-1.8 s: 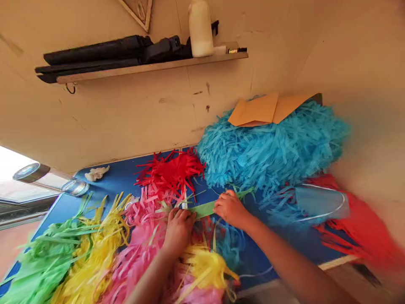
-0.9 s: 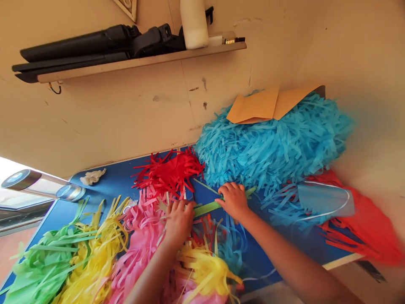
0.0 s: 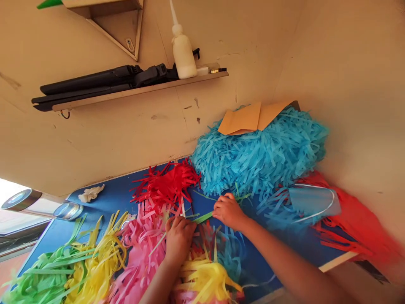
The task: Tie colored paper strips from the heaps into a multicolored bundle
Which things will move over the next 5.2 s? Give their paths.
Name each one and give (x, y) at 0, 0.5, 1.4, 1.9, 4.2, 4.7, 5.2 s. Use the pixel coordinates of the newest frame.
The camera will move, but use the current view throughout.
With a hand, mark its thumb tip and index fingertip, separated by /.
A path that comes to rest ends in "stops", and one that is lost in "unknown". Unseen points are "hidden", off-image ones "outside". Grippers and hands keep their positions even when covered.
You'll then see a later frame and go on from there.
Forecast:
green paper tassel: (204, 218) (204, 216) (203, 216) (206, 215) outside outside outside
left hand: (193, 224)/(196, 225) (191, 220)/(191, 225) (200, 217)/(203, 218) (194, 222)/(196, 224) unknown
right hand: (212, 214)/(212, 216) (215, 207)/(218, 209) (205, 215)/(205, 213) (216, 209)/(217, 211) outside/(217, 297) (186, 217)/(180, 211) (191, 201)/(192, 196)

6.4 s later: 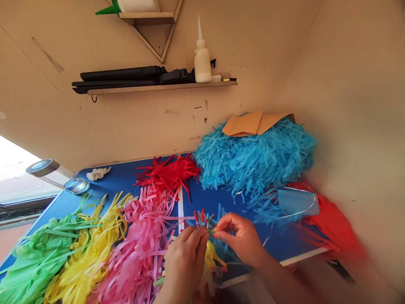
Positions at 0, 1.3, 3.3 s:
green paper tassel: (206, 241) (224, 253) hidden
left hand: (206, 233)/(209, 233) (223, 239)/(228, 239) unknown
right hand: (213, 232)/(218, 230) (230, 235)/(227, 238) (335, 213)/(322, 216)

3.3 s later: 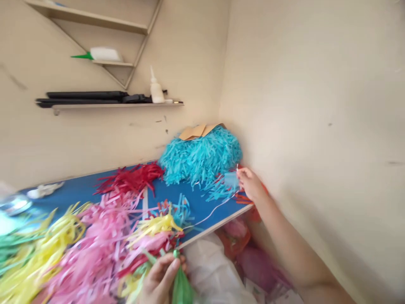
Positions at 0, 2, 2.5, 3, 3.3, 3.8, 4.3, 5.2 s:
green paper tassel: hidden outside (141, 286) (139, 290) (138, 293) (193, 204) (195, 222) hidden
multicolored paper tassel bundle: (155, 238) (155, 238) (159, 291) (169, 288) (168, 290) (216, 228) (200, 265) outside
white string: (215, 209) (217, 250) (242, 249) (208, 251) (190, 252) (225, 188) (219, 220) (224, 219)
right hand: (236, 172)/(234, 177) (255, 218)/(249, 229) unknown

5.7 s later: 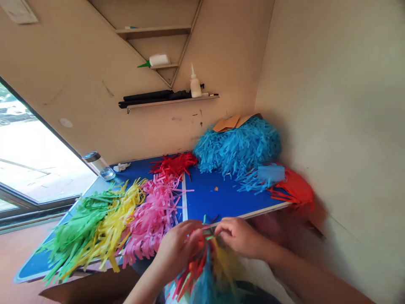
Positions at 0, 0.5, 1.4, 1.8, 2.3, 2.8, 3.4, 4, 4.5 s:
multicolored paper tassel bundle: (206, 266) (207, 249) (220, 246) (217, 247) (204, 242) (202, 219) (187, 248) (200, 269) (203, 269)
white string: (210, 226) (218, 221) (211, 231) (233, 218) (207, 213) (206, 193) hidden hidden (206, 231)
left hand: (201, 229)/(206, 229) (197, 233)/(199, 215) (180, 219)/(172, 210) (192, 224)/(195, 227) (191, 215)/(190, 222) (190, 192)/(188, 198) (214, 275)/(220, 267) (207, 236)/(205, 231) (208, 236)/(205, 239)
right hand: (220, 235)/(211, 238) (220, 216)/(218, 218) (238, 225)/(235, 223) (237, 217)/(237, 217) (222, 215)/(224, 218) (210, 194)/(219, 202) (202, 223)/(206, 232) (205, 224)/(208, 232) (205, 226)/(209, 235)

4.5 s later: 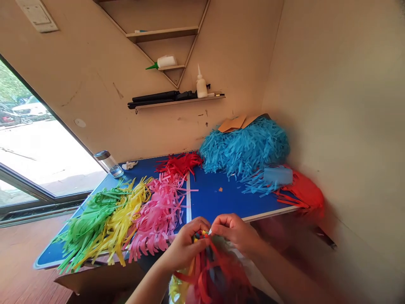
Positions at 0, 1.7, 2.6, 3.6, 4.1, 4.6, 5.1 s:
multicolored paper tassel bundle: (206, 270) (184, 265) (218, 232) (208, 226) (195, 229) (139, 232) (210, 222)
white string: (210, 232) (304, 287) hidden (212, 207) (217, 222) (248, 227) (194, 194)
left hand: (212, 237)/(209, 240) (190, 251)/(194, 251) (225, 205)/(213, 190) (217, 219)/(215, 211) (208, 210)/(210, 207) (154, 222)/(147, 213) (218, 232)/(217, 219)
right hand: (209, 227)/(213, 236) (304, 253)/(291, 203) (212, 240)/(206, 221) (216, 216)/(212, 219) (220, 228)/(214, 219) (281, 218)/(270, 214) (188, 163)/(193, 163)

